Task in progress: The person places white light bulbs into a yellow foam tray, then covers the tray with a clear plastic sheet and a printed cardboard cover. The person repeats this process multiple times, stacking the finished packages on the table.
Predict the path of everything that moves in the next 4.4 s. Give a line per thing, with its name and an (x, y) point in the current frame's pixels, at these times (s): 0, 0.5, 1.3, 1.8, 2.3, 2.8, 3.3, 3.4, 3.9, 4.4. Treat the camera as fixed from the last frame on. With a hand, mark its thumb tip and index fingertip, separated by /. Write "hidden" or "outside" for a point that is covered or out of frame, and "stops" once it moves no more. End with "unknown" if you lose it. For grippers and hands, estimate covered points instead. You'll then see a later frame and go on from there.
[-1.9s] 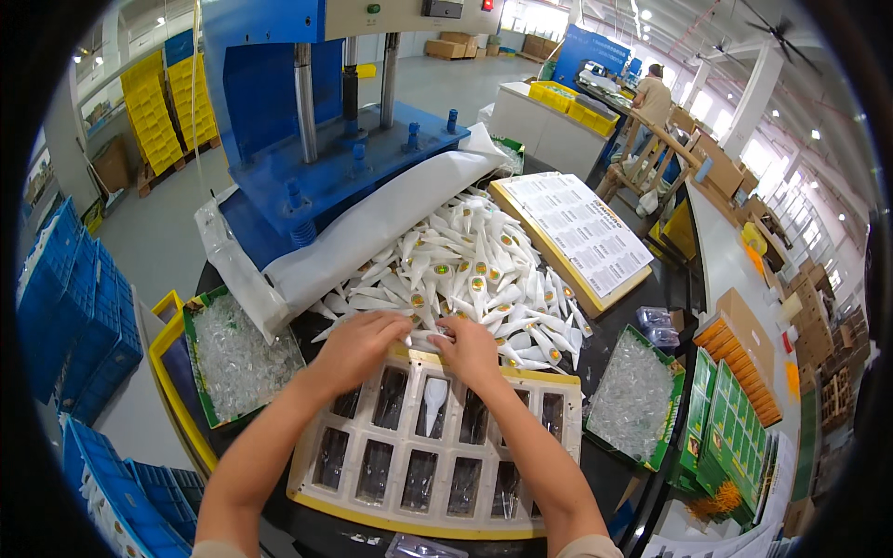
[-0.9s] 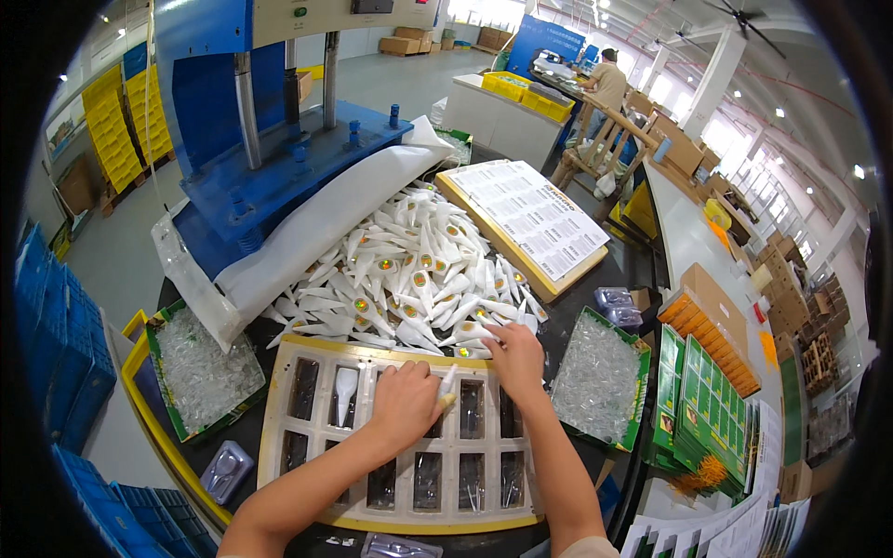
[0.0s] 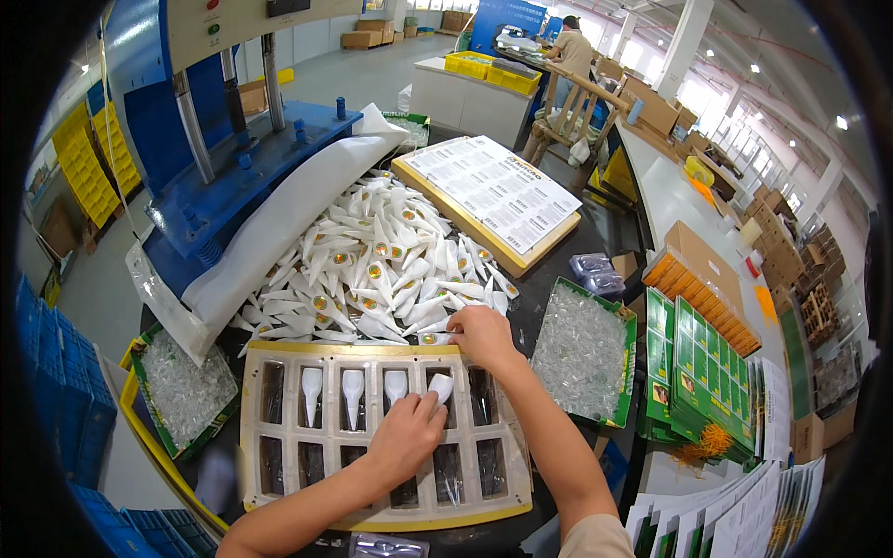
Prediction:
white glue tube: (437, 338) (491, 381) (479, 388) stops
white glue tube: hidden hidden (271, 440) (269, 450) (268, 460) stops
white glue tube: hidden hidden hidden hidden (313, 320) (304, 458) (310, 456) (312, 465) stops
white glue tube: hidden hidden hidden (343, 323) (365, 464) stops
white glue tube: hidden hidden hidden hidden hidden (368, 352) (390, 475) (390, 475) (403, 466) (401, 468)
white glue tube: hidden hidden hidden hidden hidden hidden (432, 329) (424, 332) (449, 409) (450, 458)
left hand: (431, 430)/(438, 410) (355, 338)/(365, 327) (273, 464)/(268, 457) (290, 458)/(277, 443) (294, 321)/(305, 312) (307, 488)/(300, 466) (367, 503)/(343, 470) (376, 494)/(370, 465) (389, 487)/(398, 462) (431, 533)/(407, 485)
right hand: (452, 342)/(453, 330) (507, 403)/(505, 391) (318, 408)/(298, 396) (345, 333)/(351, 325) (372, 449)/(357, 442) (377, 361)/(371, 349) (430, 434)/(423, 422) (434, 346)/(427, 338) (478, 427)/(457, 422) (502, 334)/(504, 326)

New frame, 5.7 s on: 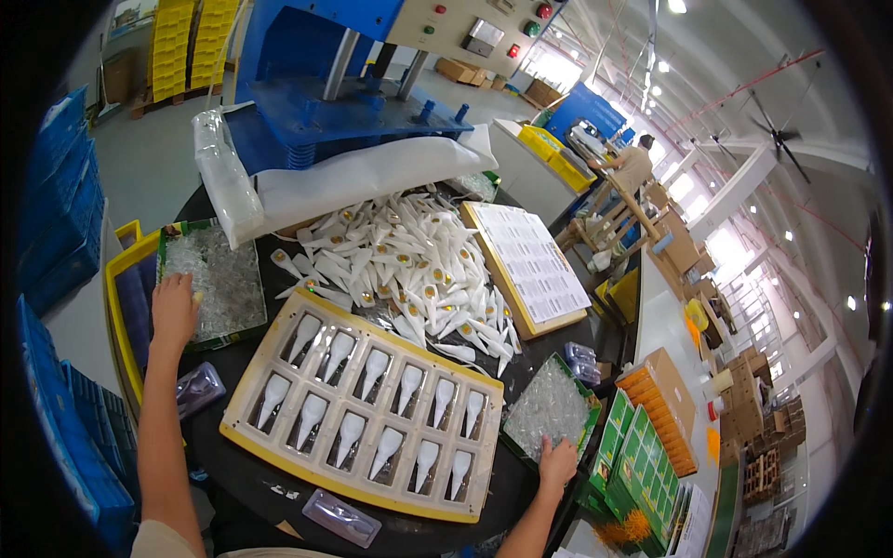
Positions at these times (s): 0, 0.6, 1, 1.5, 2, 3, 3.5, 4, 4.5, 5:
left hand: (193, 295)/(190, 278) (211, 298)/(213, 291) (302, 414)/(308, 405) (308, 360)/(310, 348) (285, 416)/(283, 400) (307, 365)/(311, 353) (365, 402)/(366, 393) (355, 440)/(357, 431) (355, 476)/(356, 467) (365, 463)/(369, 454)
right hand: (545, 440)/(563, 441) (552, 425)/(553, 421) (415, 402)/(419, 392) (360, 362)/(362, 354) (303, 412)/(303, 402) (402, 457)/(404, 447) (387, 392)/(393, 385) (407, 393)/(409, 388) (432, 480)/(439, 467) (422, 476)/(419, 463)

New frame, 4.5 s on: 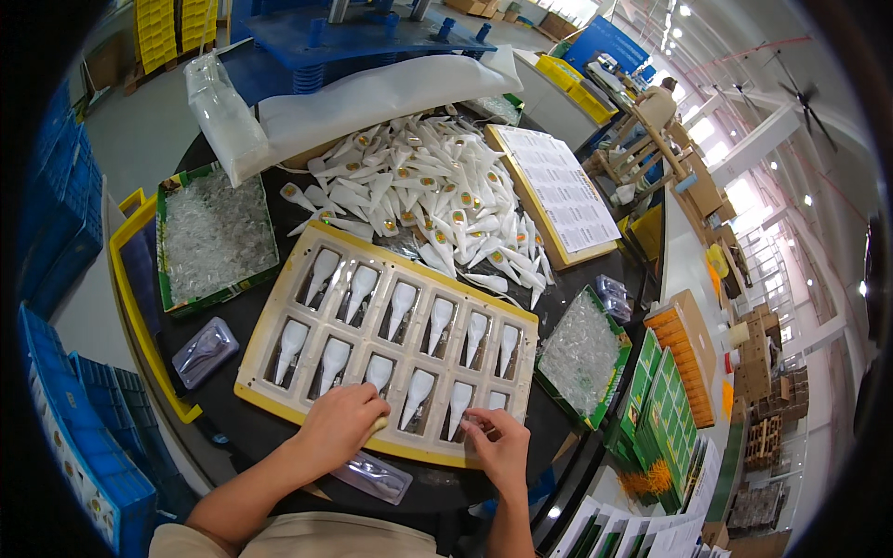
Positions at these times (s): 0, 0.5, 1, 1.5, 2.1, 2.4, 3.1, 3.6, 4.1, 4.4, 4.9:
stack of clear plastic blisters: (373, 477) (373, 477) (373, 477) (373, 477) (378, 480) (370, 474) (372, 477) (386, 493) (394, 500) (404, 507) (408, 511)
left hand: (384, 426)/(384, 415) (395, 412)/(399, 401) (460, 345)/(475, 344) (464, 330)/(471, 324) (393, 501)/(397, 472) (378, 507)/(389, 477) (376, 495)/(389, 465) (384, 506)/(400, 477) (402, 524)/(412, 485) (408, 530)/(421, 492) (412, 511)/(419, 491)
right hand: (465, 424)/(471, 409) (454, 421)/(451, 407) (501, 411)/(506, 403) (534, 377)/(537, 372) (523, 365)/(526, 363) (519, 360)/(523, 360) (516, 353)/(519, 349) (557, 362)/(561, 344) (549, 387)/(551, 374) (514, 365)/(515, 359) (519, 362)/(523, 357)

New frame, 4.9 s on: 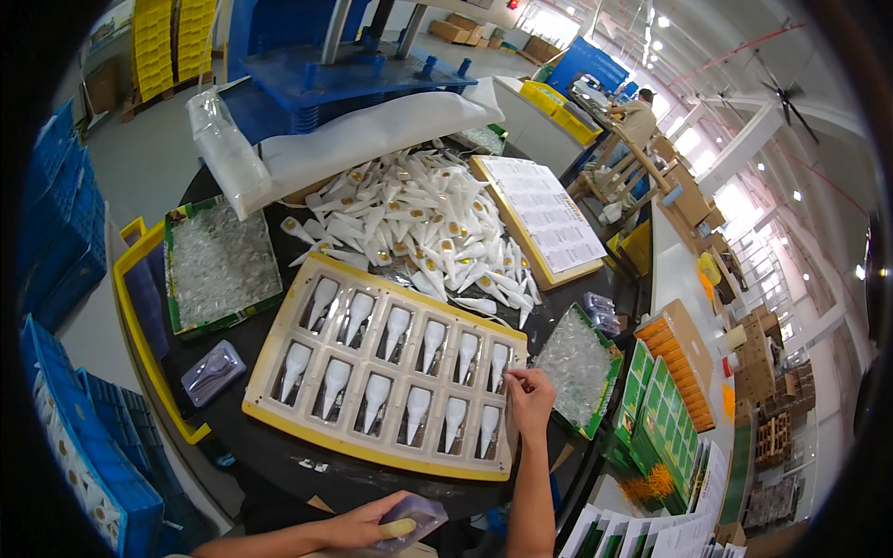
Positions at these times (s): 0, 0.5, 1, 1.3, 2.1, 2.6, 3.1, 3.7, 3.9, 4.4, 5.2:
stack of clear plastic blisters: (409, 522) (403, 515) (395, 509) (392, 506) (416, 517) (447, 536) outside (413, 547) (405, 542) (374, 524) (231, 457)
printed super glue backing card: (668, 425) (668, 425) (672, 417) (669, 413) (662, 415) (653, 406) (554, 312) (383, 388) (382, 386) (410, 403) (270, 324)
printed super glue backing card: (543, 212) (543, 212) (543, 212) (543, 212) (543, 212) (543, 212) (543, 212) (543, 212) (543, 212) (543, 212) (591, 291)
yellow twelve-slot tray: (391, 370) (391, 370) (391, 370) (391, 370) (391, 370) (391, 370) (391, 370) (391, 370) (391, 370) (391, 370) (304, 312)
yellow twelve-slot tray: (536, 225) (536, 225) (536, 225) (536, 225) (536, 225) (536, 225) (536, 225) (536, 225) (536, 225) (536, 225) (572, 294)
left hand: (413, 521)/(419, 504) (410, 514)/(424, 492) (412, 520)/(423, 492) (407, 512)/(414, 488) (422, 532)/(434, 505) (453, 557)/(474, 531) outside outside/(484, 557) outside/(480, 555) (372, 541)/(400, 514) (214, 445)/(228, 437)
right hand: (508, 377)/(511, 371) (506, 386)/(512, 381) (660, 415)/(679, 408) (621, 435)/(632, 433) (638, 436)/(634, 440) (656, 431)/(652, 434) (576, 454)/(596, 432) (424, 488)/(426, 472) (418, 490)/(418, 475) (565, 440)/(562, 441) (427, 532)/(422, 537)

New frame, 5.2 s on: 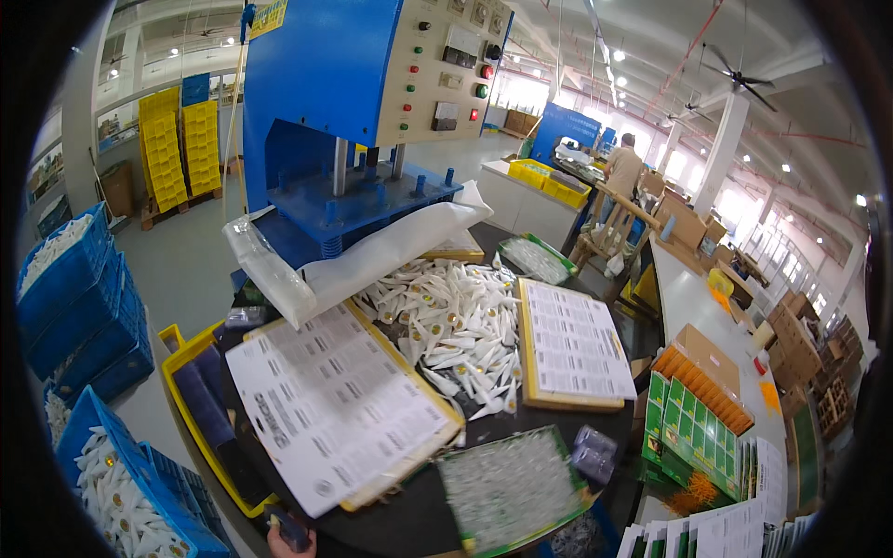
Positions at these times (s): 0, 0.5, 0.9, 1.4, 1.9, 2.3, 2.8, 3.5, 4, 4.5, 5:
stack of clear plastic blisters: (289, 529) (286, 518) (222, 439) (196, 416) (299, 471) (460, 509) (435, 493) (341, 505) (380, 490) (410, 490) (442, 482)
printed super glue backing card: (335, 402) (302, 314) hidden hidden hidden hidden hidden hidden hidden hidden hidden
printed super glue backing card: (578, 342) (535, 428) (471, 449) (477, 452) hidden outside outside stops
yellow twelve-slot tray: (356, 398) (311, 325) hidden hidden hidden hidden hidden hidden hidden hidden hidden
yellow twelve-slot tray: (569, 349) (516, 427) (437, 435) stops
left hand: (273, 516)/(288, 510) (269, 505)/(282, 500) (207, 432)/(217, 427) (202, 394)/(208, 389) unknown
right hand: outside (589, 495)/(607, 490) (487, 520)/(484, 513) (457, 525)/(471, 510) unknown

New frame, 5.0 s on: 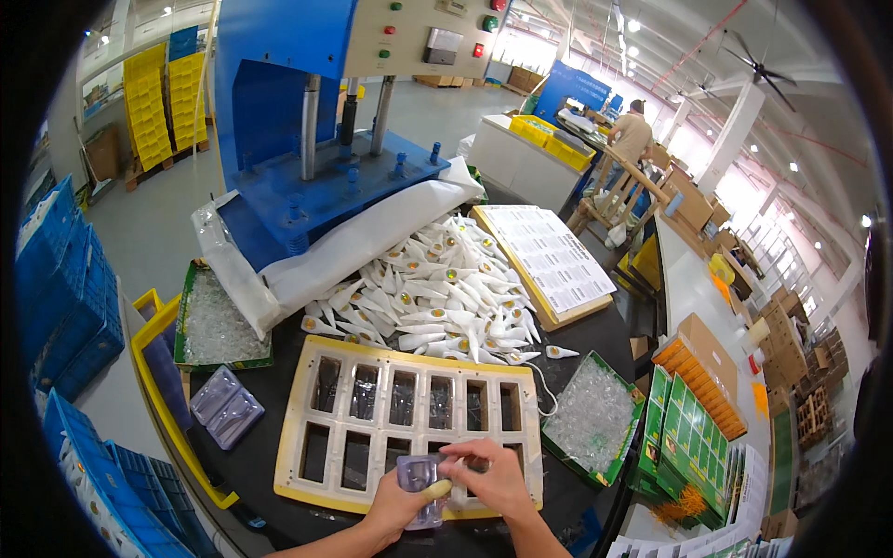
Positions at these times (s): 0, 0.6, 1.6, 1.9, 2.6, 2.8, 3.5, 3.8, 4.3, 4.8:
stack of clear plastic blisters: (420, 490) (464, 505) (416, 544) (401, 543) (394, 539) (371, 540) (339, 534) (326, 537) outside hidden
left hand: (447, 484)/(437, 476) (484, 500)/(478, 490) (434, 542)/(432, 538) (422, 539)/(421, 526) (412, 533)/(408, 524) (392, 534)/(384, 520) (351, 523)/(352, 512) (341, 526)/(337, 518) (372, 557)/(373, 539) outside/(428, 525)
right hand: (449, 453)/(451, 437) (507, 410)/(510, 402) (476, 450)/(485, 438) (407, 527)/(412, 506) (434, 464)/(441, 458) (399, 500)/(407, 487) (336, 495)/(337, 489) (348, 464)/(351, 450) (353, 412)/(357, 402) (433, 341)/(437, 330)

